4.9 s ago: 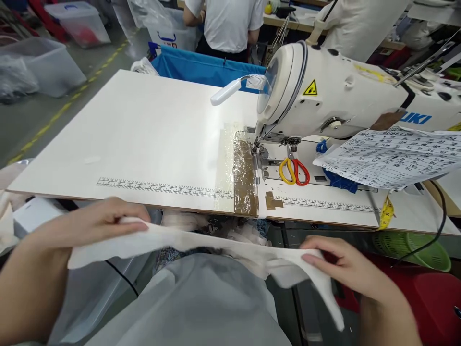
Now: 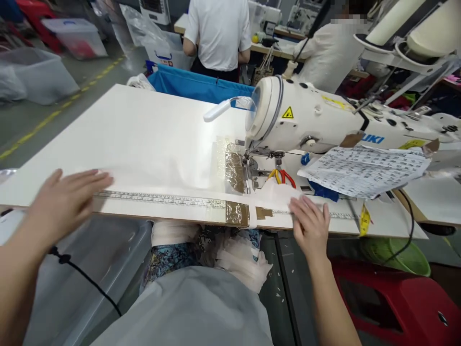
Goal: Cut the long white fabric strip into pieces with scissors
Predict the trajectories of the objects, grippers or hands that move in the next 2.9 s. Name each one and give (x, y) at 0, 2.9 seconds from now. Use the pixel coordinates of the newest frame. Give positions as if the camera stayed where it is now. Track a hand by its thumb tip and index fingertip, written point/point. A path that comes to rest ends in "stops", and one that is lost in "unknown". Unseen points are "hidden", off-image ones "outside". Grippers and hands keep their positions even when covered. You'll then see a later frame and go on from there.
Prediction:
long white fabric strip: (205, 191) (184, 235)
right hand: (301, 214)/(292, 206) (249, 246)/(246, 240)

